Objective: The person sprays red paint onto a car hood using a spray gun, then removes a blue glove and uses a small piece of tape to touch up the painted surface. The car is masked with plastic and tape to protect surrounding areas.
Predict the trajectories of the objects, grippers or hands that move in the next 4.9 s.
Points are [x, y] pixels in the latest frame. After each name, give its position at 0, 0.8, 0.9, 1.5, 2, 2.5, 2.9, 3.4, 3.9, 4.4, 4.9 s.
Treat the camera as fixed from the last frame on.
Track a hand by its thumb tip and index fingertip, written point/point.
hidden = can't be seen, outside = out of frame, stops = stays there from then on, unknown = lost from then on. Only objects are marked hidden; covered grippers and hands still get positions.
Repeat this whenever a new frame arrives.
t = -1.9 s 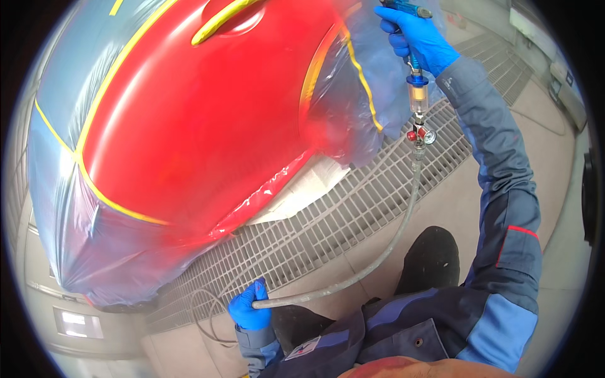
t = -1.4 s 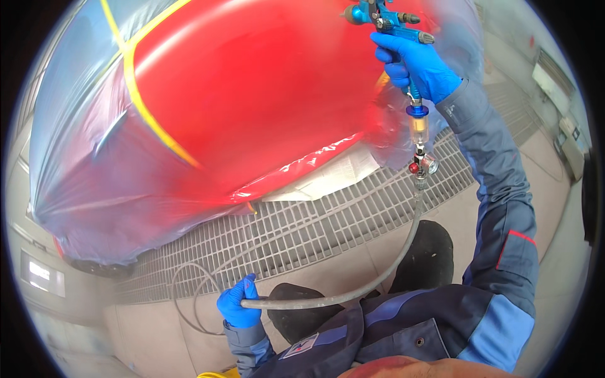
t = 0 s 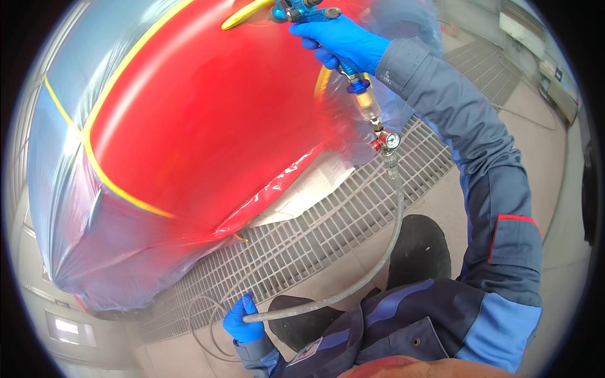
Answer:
blue spray gun with paint cup: [302, 11] [395, 3] [381, 4] [164, 127] [136, 143] [297, 12] outside outside [142, 30] [78, 143] [120, 51]
gray air hose: [359, 285] [386, 251] [386, 258] [321, 323] [314, 332] [365, 288] [420, 274] [406, 325] outside outside outside
left hand: [245, 299]/[244, 295] [258, 288]/[257, 283] [254, 293]/[255, 289] [220, 339]/[223, 335] [218, 350]/[225, 348] [239, 306]/[241, 302] [249, 306]/[252, 306] [216, 358]/[220, 356] outside outside outside
right hand: [291, 31]/[303, 39] outside outside [116, 123]/[126, 130] [93, 148]/[97, 154] outside/[240, 0] outside outside [137, 50]/[145, 48] [76, 159]/[81, 161] [113, 69]/[120, 70]

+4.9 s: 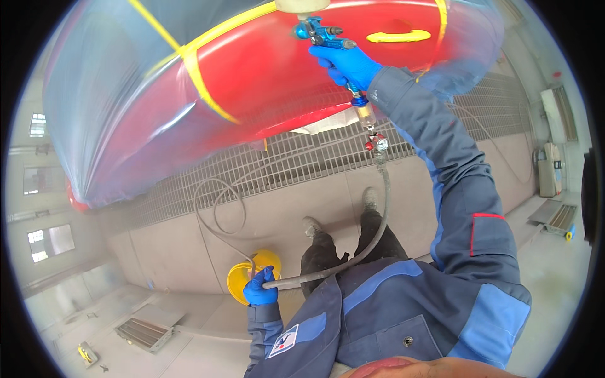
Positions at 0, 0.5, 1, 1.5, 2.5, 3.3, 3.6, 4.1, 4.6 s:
blue spray gun with paint cup: [320, 35] [446, 28] [470, 26] [360, 15] [315, 7] [480, 24] [477, 16] [352, 4] [181, 69]
gray air hose: [361, 256] [411, 228] [414, 211] [372, 241] [357, 243] [420, 204] [417, 203] [348, 243] [289, 265]
left hand: [268, 272]/[267, 270] [313, 232]/[311, 230] [314, 230]/[311, 230] [267, 263]/[265, 261] [248, 272]/[250, 269] [315, 221]/[312, 219] [315, 230]/[312, 227] [235, 265]/[236, 262] [203, 299]/[207, 296]
right hand: [312, 52]/[316, 56] [435, 32]/[439, 43] [460, 30]/[465, 42] [350, 29]/[361, 39] [308, 23]/[312, 27] [472, 25]/[468, 31] [466, 20]/[468, 30] [340, 18]/[352, 31] [181, 86]/[191, 91]

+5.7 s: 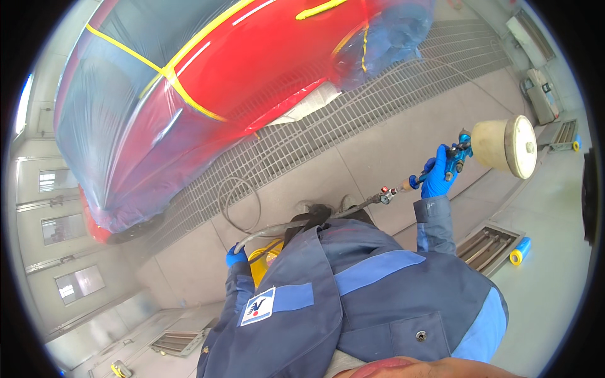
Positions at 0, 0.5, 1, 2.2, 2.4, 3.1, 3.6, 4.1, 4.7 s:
blue spray gun with paint cup: [458, 155] [444, 140] [437, 139] [406, 136] [389, 129] [243, 60] [277, 158] [298, 185] [470, 242]
gray air hose: [304, 223] [309, 236] [296, 241] [267, 266] [262, 266] [212, 258] [217, 256] [207, 257] [314, 233]
left hand: [240, 244]/[240, 244] [250, 261]/[250, 263] [245, 283]/[246, 284] [220, 312]/[223, 313] [213, 308]/[216, 309] [169, 285]/[175, 285] [177, 275]/[180, 277] [175, 285]/[180, 286] [258, 269]/[254, 269]
right hand: [439, 148]/[446, 146] [426, 140]/[432, 134] [414, 140]/[416, 134] [384, 143]/[387, 135] [364, 130]/[365, 121] [227, 71]/[226, 78] [268, 159]/[268, 160] [290, 186]/[289, 186] [464, 235]/[465, 231]

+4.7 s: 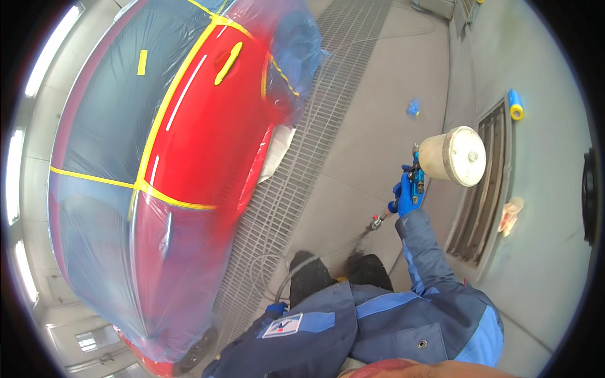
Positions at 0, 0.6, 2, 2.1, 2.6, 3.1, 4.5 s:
blue spray gun with paint cup: [417, 174] [433, 85] [362, 67] [361, 76] [362, 93] [357, 94] [367, 82]
gray air hose: [314, 259] [359, 166] [386, 123] [386, 121] [381, 134] [378, 139] [352, 169]
left hand: [284, 307]/[284, 309] [341, 215]/[341, 222] [369, 149]/[365, 151] [369, 142]/[365, 144] [378, 137]/[375, 142] [370, 145]/[370, 145] [376, 143]/[375, 146]
right hand: [403, 174]/[404, 169] [423, 85]/[423, 79] [361, 72]/[356, 70] [359, 81]/[354, 80] [361, 98]/[357, 98] [358, 100]/[354, 98] [366, 89]/[360, 86]

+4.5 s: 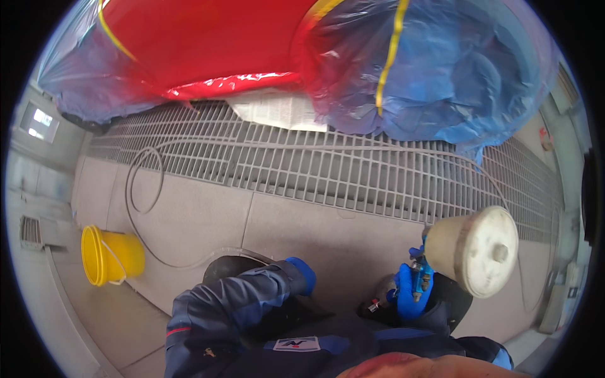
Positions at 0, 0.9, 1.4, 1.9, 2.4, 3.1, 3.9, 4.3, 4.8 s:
blue spray gun with paint cup: [420, 271] [387, 252] [363, 253] [369, 257] [499, 170] [519, 220] [441, 245] [436, 230] [410, 224]
gray air hose: [248, 253] [231, 254] [229, 255] [230, 253] [348, 301] [350, 298] [294, 297] [294, 294] [290, 293]
left hand: [303, 290]/[301, 285] [301, 300]/[304, 299] [294, 306]/[296, 304] [294, 301]/[297, 297] [299, 285]/[297, 275] [300, 284]/[301, 279] [293, 283]/[293, 276] [299, 288]/[302, 277] [292, 283]/[292, 276]
right hand: [403, 271]/[411, 255] [371, 258]/[379, 242] [348, 257]/[357, 239] [353, 258]/[362, 242] [480, 185]/[474, 175] [497, 234]/[500, 213] [418, 255]/[429, 231] [412, 242]/[418, 228] [385, 234]/[392, 224]

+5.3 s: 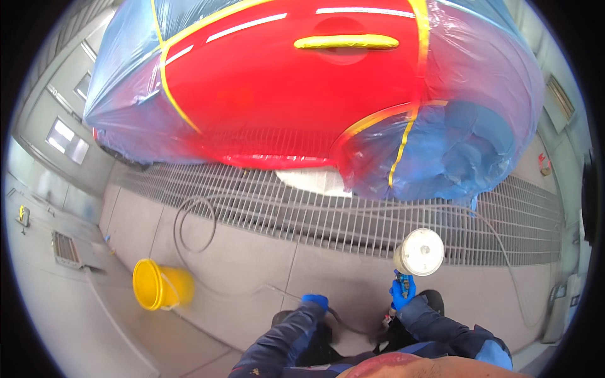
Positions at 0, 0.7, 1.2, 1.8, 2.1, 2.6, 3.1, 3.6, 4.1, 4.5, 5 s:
blue spray gun with paint cup: [405, 280] [248, 340] [94, 248] [59, 177] [60, 172] [60, 183] [63, 169] [47, 167] [44, 167] [48, 181] [56, 191]
gray air hose: [352, 329] [214, 359] [123, 316] [80, 244] [73, 222] [64, 242] [78, 233] [77, 201] [76, 182] [81, 190] [67, 189]
left hand: [323, 307]/[322, 307] [146, 341]/[138, 330] [84, 303]/[78, 292] [50, 242]/[50, 235] [55, 231]/[52, 226] [54, 257]/[53, 254] [67, 248]/[69, 249] [64, 229]/[66, 230] [67, 209]/[67, 212] [76, 216]/[80, 221] [67, 197]/[69, 198]
right hand: [393, 281]/[396, 274] [230, 323]/[225, 312] [93, 239]/[89, 249] [57, 181]/[58, 175] [57, 175]/[59, 170] [57, 190]/[60, 185] [61, 174]/[63, 172] [47, 169]/[49, 170] [45, 170]/[46, 171] [49, 182]/[49, 183] [57, 192]/[58, 193]

